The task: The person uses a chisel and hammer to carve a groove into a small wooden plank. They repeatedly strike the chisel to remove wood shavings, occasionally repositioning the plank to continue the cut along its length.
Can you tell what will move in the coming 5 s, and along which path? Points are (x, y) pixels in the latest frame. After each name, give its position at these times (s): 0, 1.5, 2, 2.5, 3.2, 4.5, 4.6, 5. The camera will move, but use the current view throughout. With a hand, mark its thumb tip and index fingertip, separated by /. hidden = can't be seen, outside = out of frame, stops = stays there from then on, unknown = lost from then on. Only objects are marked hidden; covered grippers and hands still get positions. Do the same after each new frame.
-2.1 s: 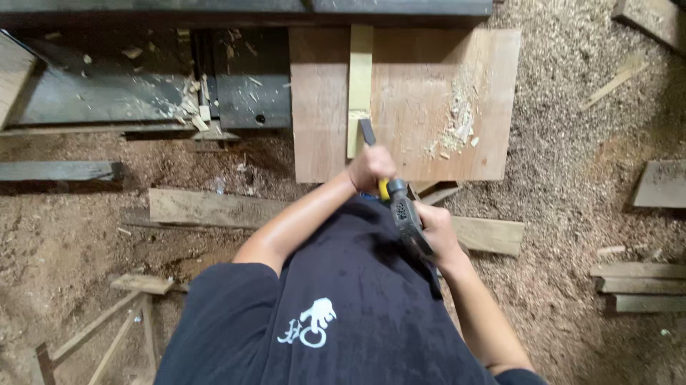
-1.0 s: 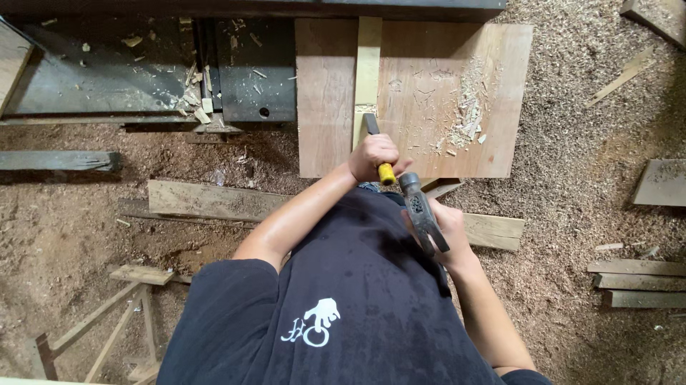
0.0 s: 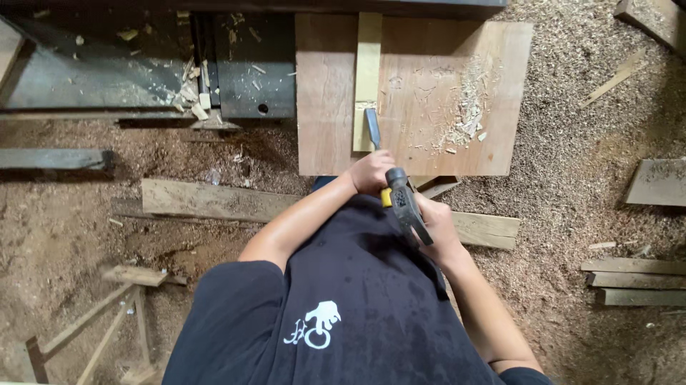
chisel with yellow handle: (379, 157) (379, 154) (378, 150) (378, 149) (375, 149) (375, 143) (375, 153) (378, 141)
claw hammer: (406, 206) (412, 214) (404, 204) (428, 220) (424, 222) (393, 212) (394, 232) (399, 217)
left hand: (394, 187)/(395, 181) (394, 183)/(397, 175) (398, 176)/(393, 171) (400, 167)/(383, 170) stops
right hand: (402, 212)/(403, 205) (408, 217)/(409, 211) (402, 215)/(411, 210) (418, 224)/(422, 223) (415, 224)/(419, 221) (391, 223)/(396, 220) (387, 224)/(397, 220) (395, 231)/(404, 231)

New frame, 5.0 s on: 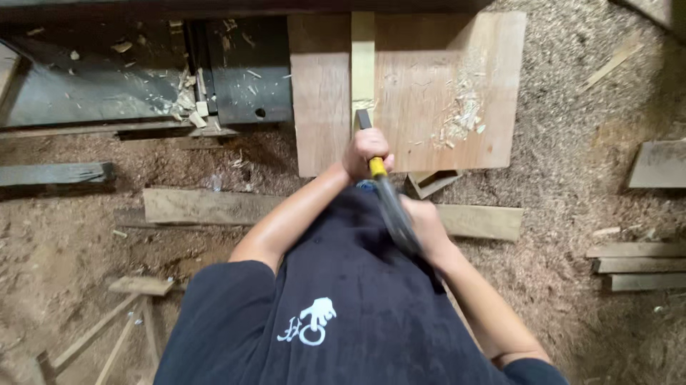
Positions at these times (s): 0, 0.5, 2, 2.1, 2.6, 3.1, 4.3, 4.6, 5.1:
chisel with yellow handle: (371, 143) (369, 146) (371, 148) (374, 150) (374, 149) (374, 149) (376, 155) stops
claw hammer: (396, 217) (396, 225) (415, 237) (401, 225) (408, 234) (410, 253) (420, 220) (419, 245) (404, 221)
right hand: (392, 232)/(401, 231) (389, 231)/(391, 225) (403, 235)/(406, 227) (395, 231)/(400, 223) (396, 232)/(397, 230) (391, 236)/(394, 235) (415, 226)/(412, 213) (404, 239)/(409, 234) (398, 225)/(403, 221)

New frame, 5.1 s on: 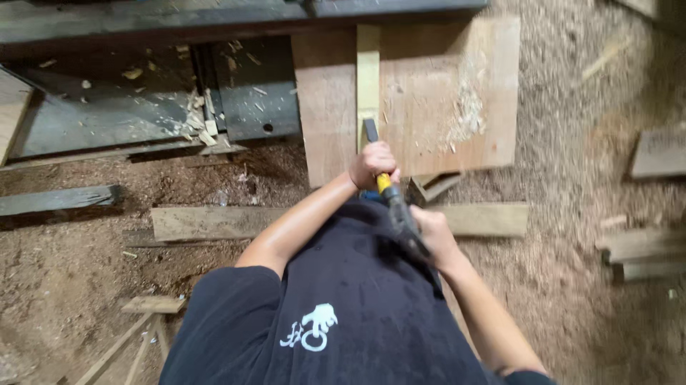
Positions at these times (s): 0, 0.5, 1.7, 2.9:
chisel with yellow handle: (377, 156) (375, 153) (350, 156) (355, 162)
claw hammer: (405, 222) (429, 216) (392, 135) (417, 178)
small pale wooden plank: (368, 91) (368, 91) (360, 94) (347, 93)
left hand: (396, 174)/(384, 175) (400, 169)/(381, 171) (375, 161)/(361, 169) (375, 176)/(361, 179)
right hand: (399, 226)/(404, 223) (414, 219)/(419, 217) (378, 127)/(381, 137) (400, 179)/(404, 183)

